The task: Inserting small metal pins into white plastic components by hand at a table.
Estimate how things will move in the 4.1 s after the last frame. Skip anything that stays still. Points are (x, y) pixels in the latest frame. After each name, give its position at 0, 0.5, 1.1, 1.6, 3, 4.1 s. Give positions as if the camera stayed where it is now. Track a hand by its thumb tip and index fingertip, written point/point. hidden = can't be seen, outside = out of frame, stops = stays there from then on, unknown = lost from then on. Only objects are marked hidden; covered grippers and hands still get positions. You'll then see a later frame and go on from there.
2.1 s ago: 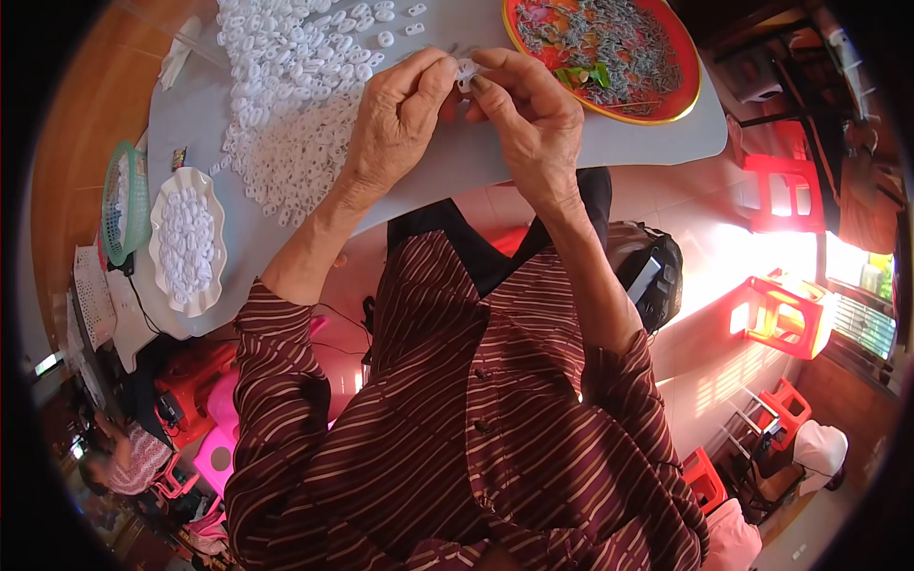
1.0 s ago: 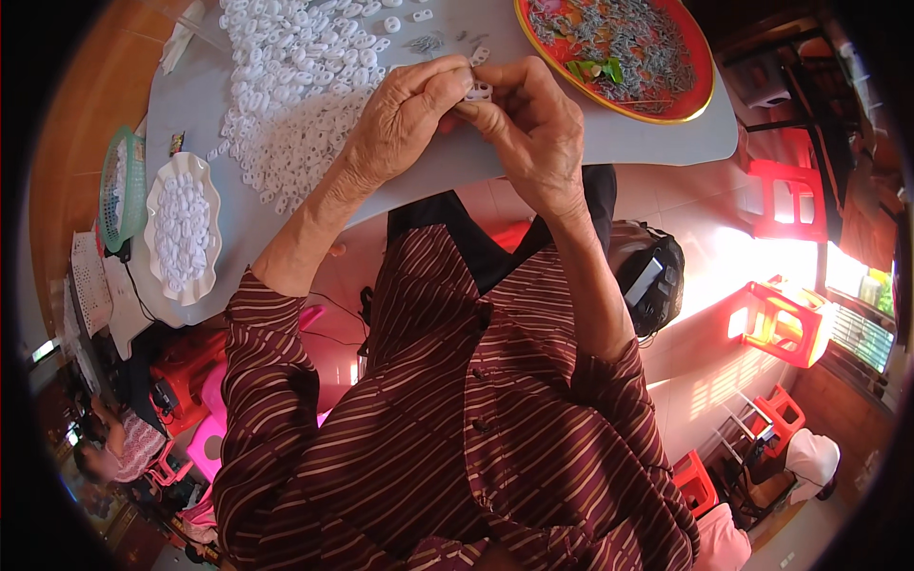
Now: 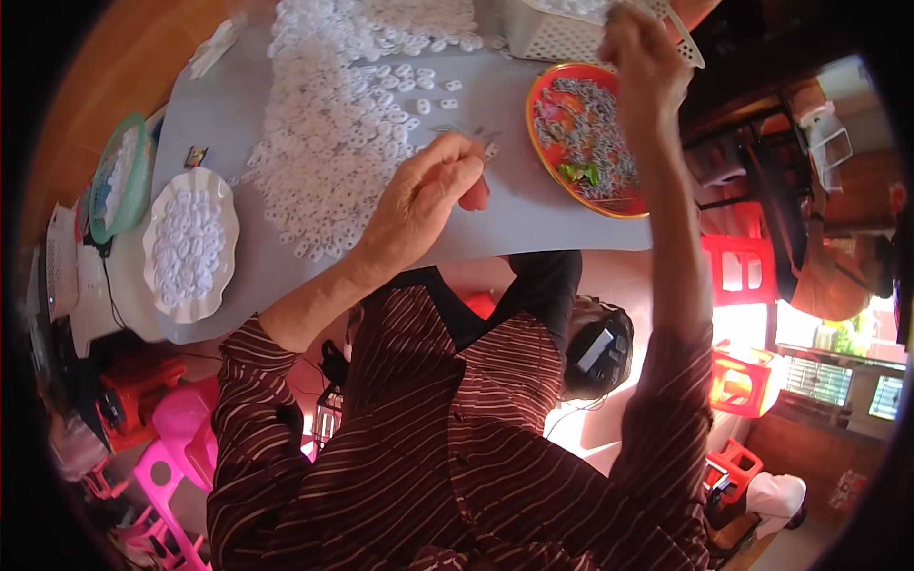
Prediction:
white plastic two-hole base: (448, 103) (448, 103) (448, 103) (448, 151) (426, 183) (428, 177)
left hand: (477, 164)/(481, 175) (428, 187)/(448, 194) (431, 183)/(453, 198) (425, 147)/(450, 167) (417, 182)/(428, 185) (424, 183)/(430, 179)
right hand: (616, 22)/(606, 17) (455, 72)/(452, 68) (459, 86)/(462, 78) (451, 140)/(445, 122) (519, 193)/(519, 189) (475, 107)/(471, 102)

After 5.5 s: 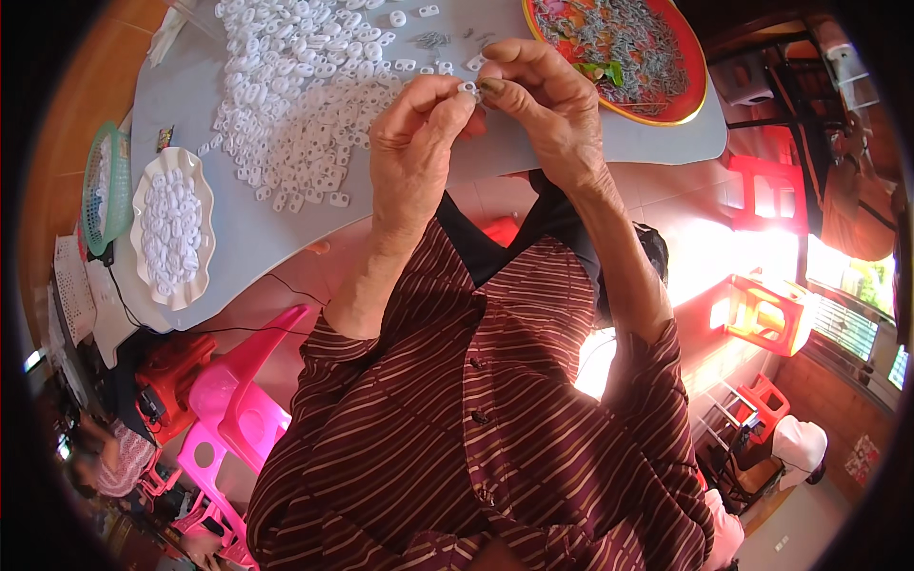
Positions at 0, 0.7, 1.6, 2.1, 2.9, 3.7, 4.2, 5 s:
white plastic two-hole base: (468, 90) (475, 89) (481, 95) (478, 97) (479, 86) (482, 72) (500, 66) (502, 76)
white oval plastic cap: (398, 19) (398, 19) (398, 19) (398, 19) (398, 19) (397, 21) (447, 37) (489, 72)
left hand: (462, 98)/(469, 96) (476, 97)/(478, 101) (482, 103)/(482, 110) (472, 103)/(477, 107) (437, 69)/(440, 69) (383, 27)/(399, 17) (435, 38)/(450, 48) (485, 83)/(484, 61)
right hand: (491, 86)/(489, 55) (500, 82)/(501, 49) (493, 84)/(490, 85) (494, 80)/(489, 85) (491, 78)/(487, 79) (486, 86)/(478, 83) (505, 67)/(492, 68) (521, 63)/(507, 67)

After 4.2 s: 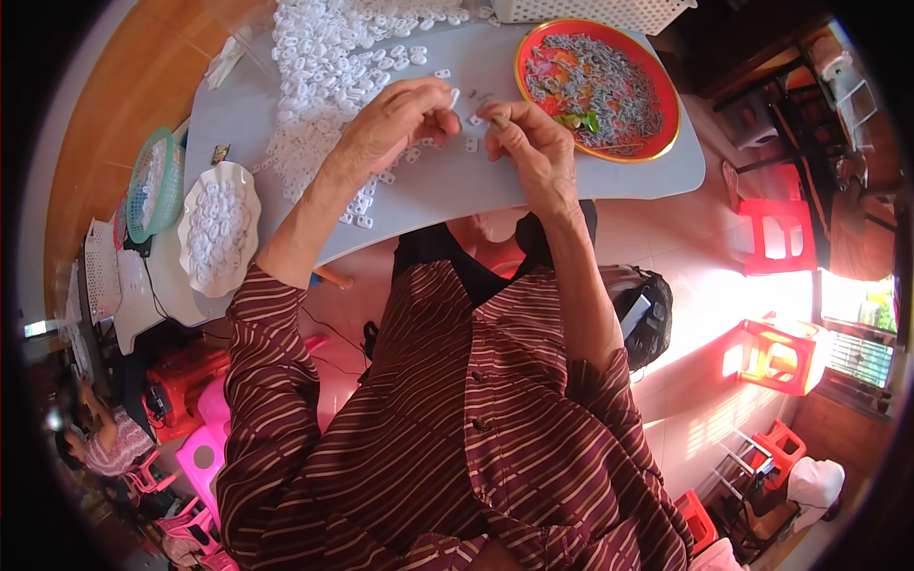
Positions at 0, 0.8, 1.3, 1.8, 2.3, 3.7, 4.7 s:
white plastic two-hole base: (491, 120) (491, 128) (472, 124) (473, 126) (480, 132) stops
white oval plastic cap: (453, 97) (486, 125) (472, 105) (482, 111) (478, 108) (480, 121) (480, 132)
left hand: (441, 98)/(454, 106) (479, 134)/(478, 116) (465, 106)/(470, 104) (475, 101)/(475, 99) (470, 97)/(471, 95) (472, 116)/(467, 119) (469, 120)/(471, 123)
right hand: (494, 121)/(486, 122) (505, 117)/(496, 121) (488, 128)/(487, 107) (485, 131)/(493, 101) (485, 133)/(492, 102) (482, 139)/(486, 111) (471, 146)/(481, 125)

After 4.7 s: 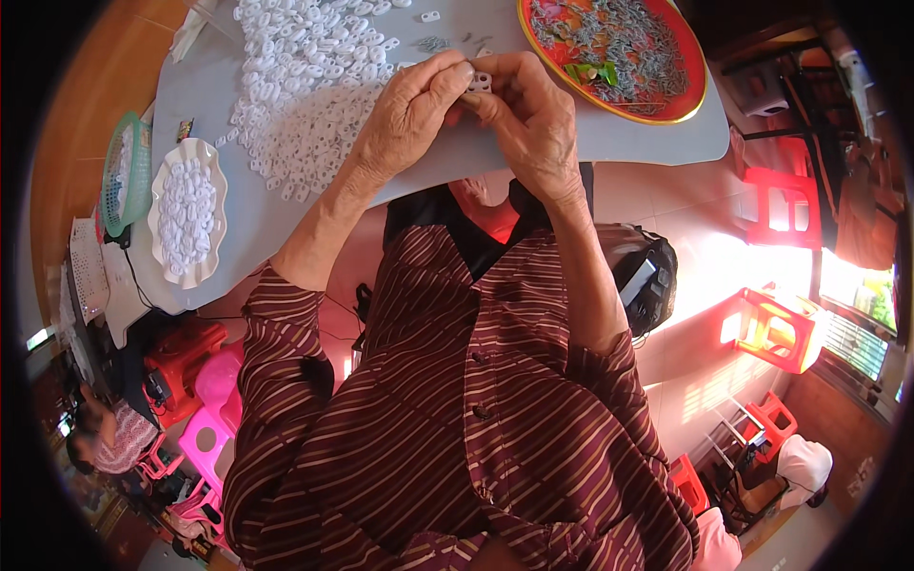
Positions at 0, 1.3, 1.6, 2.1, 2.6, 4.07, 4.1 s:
white plastic two-hole base: (480, 83) (501, 7) hidden hidden hidden hidden hidden
white plastic two-hole base: (430, 16) (430, 16) (430, 16) (427, 17) (404, 72) (424, 103) (426, 103)
white oval plastic cap: (480, 80) (501, 7) hidden hidden hidden hidden hidden
left hand: (466, 66)/(468, 71) (450, 72)/(458, 79) (411, 72)/(432, 79) (419, 84)/(441, 95) (396, 68)/(417, 86) (423, 101)/(435, 108) (425, 100)/(436, 108)
right hand: (468, 97)/(480, 72) (522, 4)/outside outside (445, 16)/(444, 5) (429, 72)/(432, 60) (469, 43)/(466, 37) (469, 38)/(466, 31)

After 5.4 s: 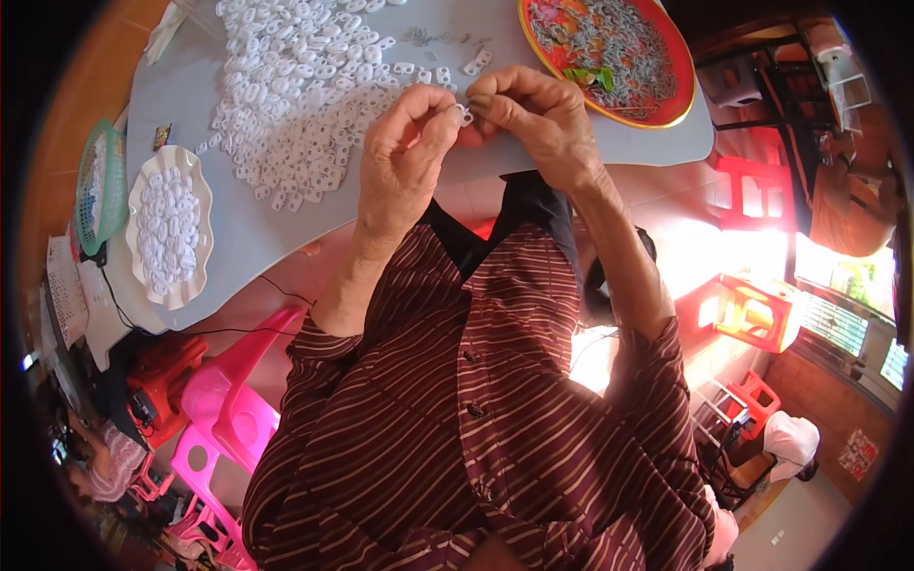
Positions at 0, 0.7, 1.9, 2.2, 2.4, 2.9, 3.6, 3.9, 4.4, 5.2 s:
white plastic two-hole base: (464, 114) (470, 111) (462, 113) (459, 116) (455, 106) (486, 100) (481, 102) (491, 93) (494, 88) (480, 95)
white oval plastic cap: hidden hidden hidden hidden hidden hidden (385, 49) (412, 47) (460, 76) (469, 69)
left hand: (450, 111)/(455, 119) (460, 108)/(467, 111) (458, 117)/(459, 113) (459, 120)/(462, 116) (459, 115)/(461, 111) (399, 67)/(400, 56) (371, 55)/(391, 33) (402, 60)/(412, 48) (450, 84)/(460, 64) (453, 62)/(455, 57)
right hand: (485, 100)/(475, 92) (483, 99)/(483, 67) (482, 88)/(480, 101) (475, 98)/(470, 98) (472, 99)/(472, 101) (490, 93)/(487, 96) (482, 99)/(481, 99) (492, 91)/(489, 92) (492, 82)/(485, 78) (482, 93)/(486, 62)

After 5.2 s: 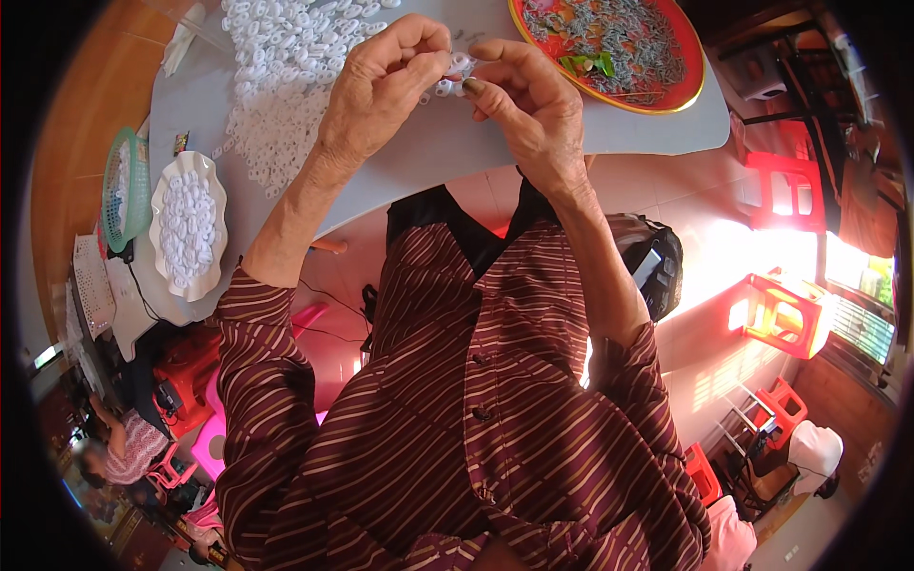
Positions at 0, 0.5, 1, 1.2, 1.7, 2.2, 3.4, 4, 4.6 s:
white plastic two-hole base: (460, 87) (469, 81) (465, 91) (468, 88) (473, 94) (480, 90) hidden hidden hidden
white oval plastic cap: (458, 64) (468, 65) (468, 74) (468, 81) (473, 91) (479, 87) hidden hidden hidden
left hand: (442, 58)/(444, 54) (456, 52)/(455, 52) (453, 69)/(444, 80) (452, 75)/(446, 87) (458, 81)/(450, 98) (463, 79)/(462, 98) (387, 90)/(419, 118) (392, 95)/(427, 126) (417, 95)/(438, 116)
right hand: (473, 87)/(475, 55) (479, 83)/(480, 52) (457, 106)/(468, 63) (457, 106)/(469, 70) (466, 106)/(475, 85) (470, 102)/(478, 81) outside (443, 10)/(436, 3) (490, 53)/(484, 48)

